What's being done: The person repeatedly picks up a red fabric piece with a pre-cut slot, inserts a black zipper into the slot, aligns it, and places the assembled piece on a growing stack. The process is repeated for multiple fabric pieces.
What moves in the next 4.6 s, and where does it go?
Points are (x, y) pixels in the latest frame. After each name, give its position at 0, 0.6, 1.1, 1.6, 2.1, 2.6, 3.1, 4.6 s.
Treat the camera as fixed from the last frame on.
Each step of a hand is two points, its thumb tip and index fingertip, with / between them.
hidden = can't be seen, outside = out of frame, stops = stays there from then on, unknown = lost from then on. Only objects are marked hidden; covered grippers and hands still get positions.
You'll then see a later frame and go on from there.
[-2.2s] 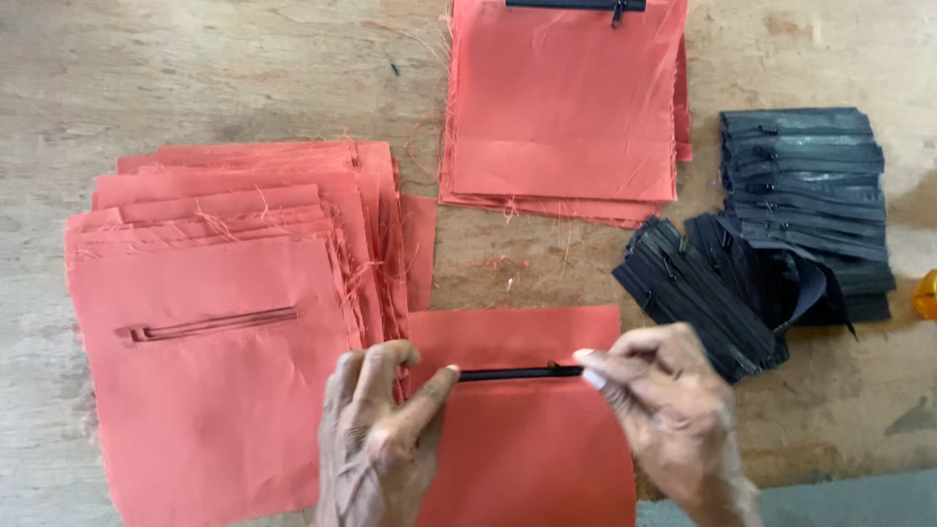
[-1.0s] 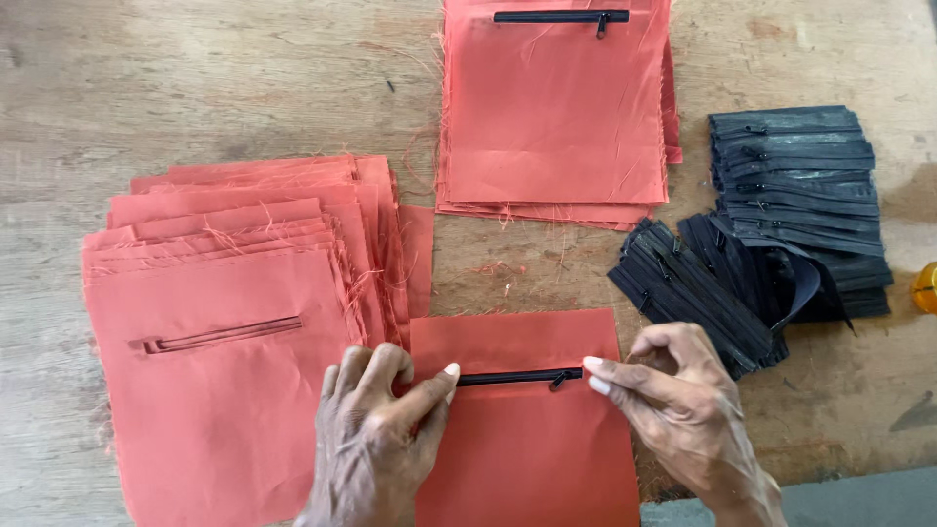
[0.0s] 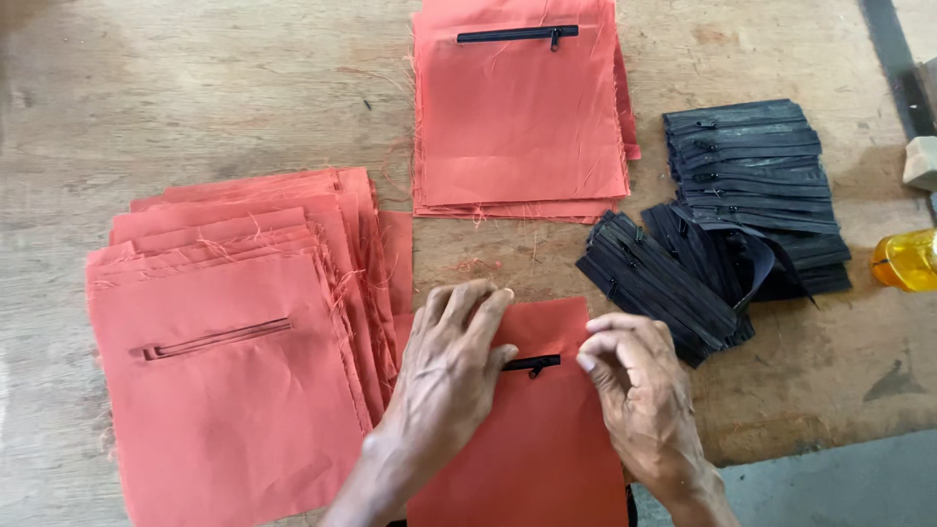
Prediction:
red fabric piece with black zipper: (520, 413) (555, 419) (550, 418) (557, 420) (571, 366) (546, 349) (550, 337) (573, 364)
left hand: (509, 349)/(504, 295) (517, 376)/(516, 354) (543, 371)/(531, 350) (544, 368)/(536, 355) (428, 346)/(425, 320) (438, 335)/(413, 334) (440, 338)/(428, 341) (479, 403)/(484, 336)
right hand: (581, 354)/(588, 344) (577, 377)/(577, 329) (569, 359)/(560, 336) (597, 343)/(588, 330) (657, 356)/(716, 310) (655, 314)/(692, 309) (646, 297)/(694, 282) (654, 384)/(655, 341)

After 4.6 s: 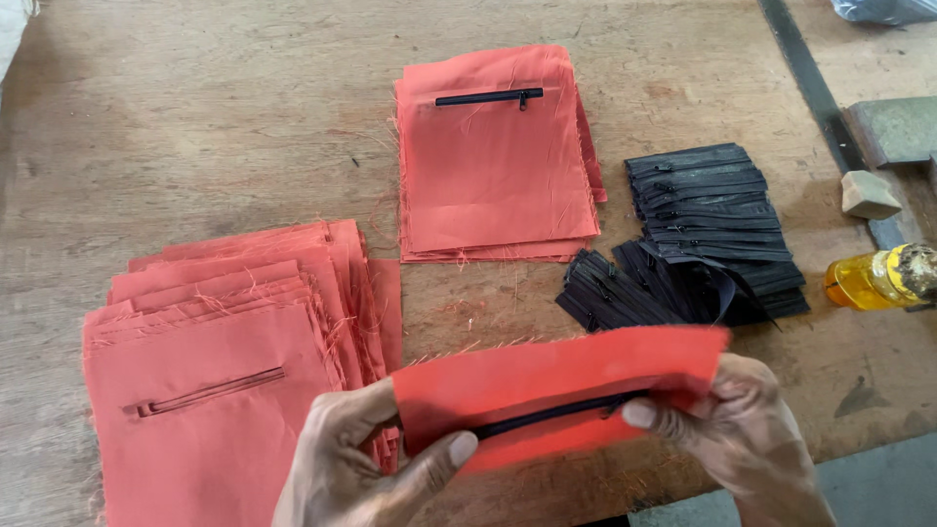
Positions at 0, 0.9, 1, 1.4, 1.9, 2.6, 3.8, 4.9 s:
red fabric piece with black zipper: (556, 398) (544, 438) (549, 429) (568, 441) (535, 247) (495, 147) stops
black zipper: hidden hidden hidden hidden hidden hidden (596, 472) (861, 433)
bunch of black zippers: (622, 293) (622, 293) (622, 293) (622, 293) (622, 293) (622, 293) (652, 301) (764, 365)
left hand: (468, 441)/(471, 376) (552, 411)/(558, 393) (534, 402)/(536, 390) (458, 441)/(461, 427) (417, 198)/(387, 168) (490, 258)/(483, 205) (570, 345)/(632, 301) (694, 343)/(741, 312)
right hand: (634, 414)/(632, 372) (568, 402)/(571, 386) (582, 383)/(580, 364) (657, 412)/(662, 397) (639, 211)/(631, 188) (607, 148)/(610, 116) (634, 496)/(618, 474) outside

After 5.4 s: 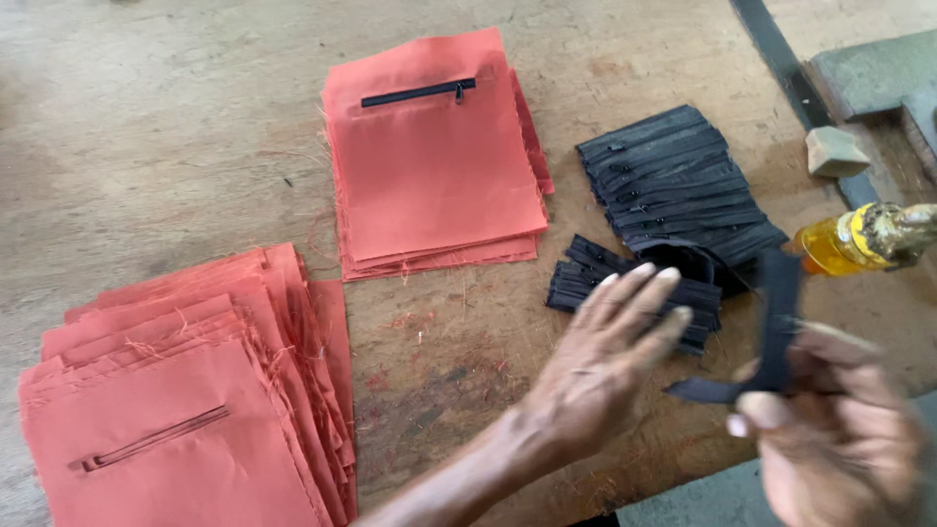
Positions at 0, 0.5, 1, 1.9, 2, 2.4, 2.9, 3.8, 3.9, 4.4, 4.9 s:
red fabric piece with slot: (164, 454) (164, 454) (164, 454) (164, 454) (164, 454) (164, 454) (194, 486) outside outside outside (481, 505)
black zipper: (764, 366) (562, 418) (520, 410) (518, 418) (518, 415) (474, 430) (457, 427) stops
left hand: (638, 349)/(682, 304) (551, 444)/(551, 410) (485, 446)/(510, 417) (499, 439)/(495, 416) (496, 442)/(492, 414) (344, 435)/(318, 422) (261, 432)/(248, 427) (129, 494)/(109, 488) (98, 508)/(65, 504) (128, 456)/(125, 416) outside/(353, 494)
right hand: (763, 414)/(787, 359) (599, 421)/(591, 382) (531, 416)/(531, 387) (548, 415)/(548, 394) (551, 412)/(549, 394) (547, 402)/(541, 388) (338, 459)/(317, 418) (298, 442)/(288, 391) (292, 439)/(280, 408) (337, 514)/(311, 511) (568, 490)/(551, 441)

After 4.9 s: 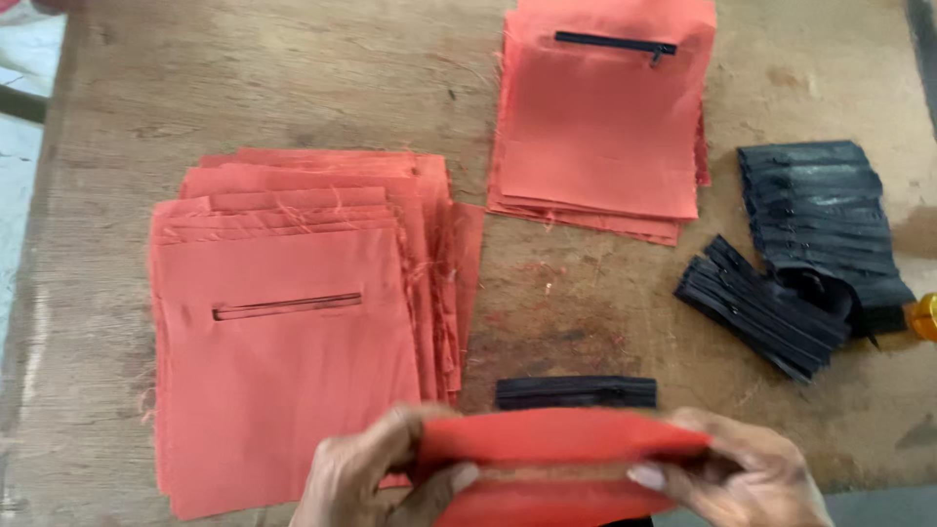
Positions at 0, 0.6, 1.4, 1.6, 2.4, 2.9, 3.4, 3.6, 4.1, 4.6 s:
red fabric piece with slot: (556, 468) (576, 496) (571, 475) (571, 475) (575, 475) (570, 470) (569, 466) (569, 462) (569, 456) (569, 447)
left hand: (468, 470)/(449, 423) (487, 469)/(479, 453) (456, 447)/(462, 437) (457, 450)/(463, 439) (472, 438)/(476, 428) (470, 445)/(468, 428) (469, 443)/(444, 406) (471, 437)/(441, 400) (477, 426)/(441, 392) (478, 420)/(446, 392)
right hand: (656, 478)/(649, 428) (668, 473)/(676, 450) (658, 447)/(674, 421) (658, 445)/(674, 420) (665, 439)/(679, 415) (663, 442)/(678, 424) (661, 434)/(677, 413) (663, 426)/(682, 413) (669, 418)/(677, 396) (661, 413)/(673, 391)

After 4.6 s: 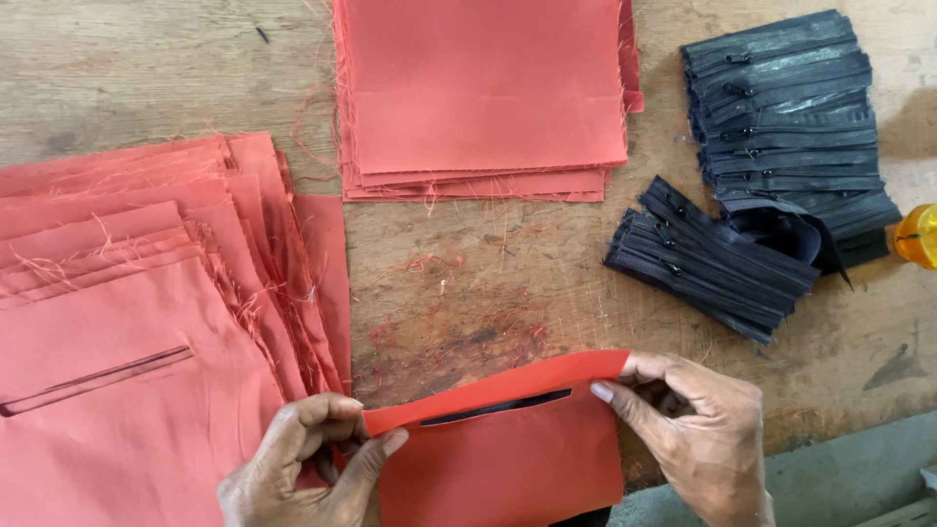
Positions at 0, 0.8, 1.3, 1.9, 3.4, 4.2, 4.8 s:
left hand: (395, 429)/(352, 407) (405, 415)/(365, 369) (406, 408)/(370, 369) (408, 404)/(376, 369) (409, 419)/(365, 360) (398, 447)/(422, 403) (489, 425)/(503, 385)
right hand: (601, 388)/(613, 362) (596, 385)/(624, 347) (574, 391)/(573, 370) (533, 409)/(529, 385) (531, 401)/(519, 379) (532, 405)/(517, 384) (549, 399)/(537, 375)

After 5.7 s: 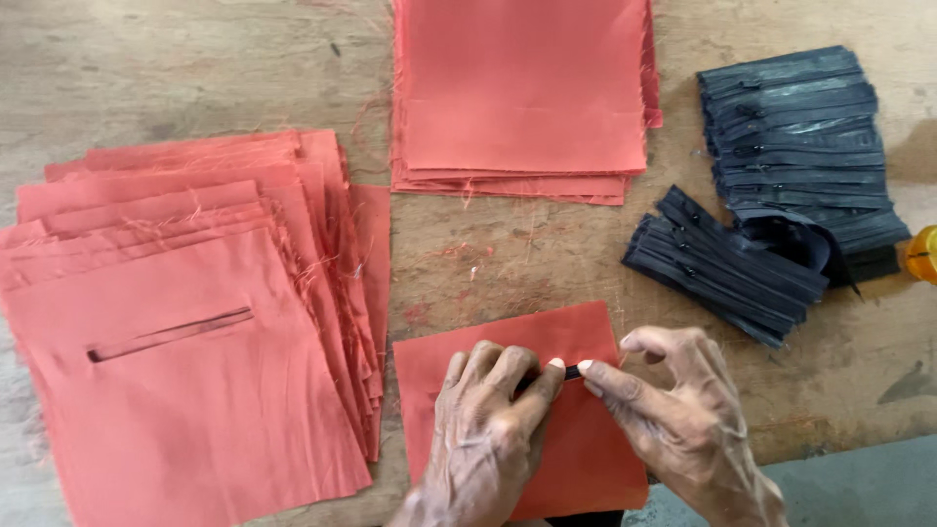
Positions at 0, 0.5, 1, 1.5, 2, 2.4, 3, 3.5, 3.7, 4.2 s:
red fabric piece with slot: (527, 416) (525, 412) (523, 412) (524, 416) (510, 423) (514, 423) (560, 437) (562, 451) (556, 457) (541, 453)
black zipper: (527, 381) (530, 381) (529, 382) (520, 384) (504, 393) (514, 388) (546, 400) (558, 416) (539, 405) (530, 389)
left hand: (538, 401)/(558, 360) (542, 423)/(569, 364) (542, 410)/(566, 363) (514, 403)/(519, 377) (431, 406)/(423, 385) (482, 366)/(484, 358) (519, 393)/(510, 378) (536, 450)/(559, 380) (550, 413)/(548, 358) (543, 400)/(544, 348)
right hand: (598, 393)/(585, 362) (588, 354)/(594, 341) (595, 347)/(592, 333) (577, 378)/(570, 359) (592, 391)/(583, 364) (608, 377)/(621, 330) (596, 417)/(597, 335) (576, 424)/(562, 387) (577, 412)/(575, 387) (562, 396)/(562, 371)

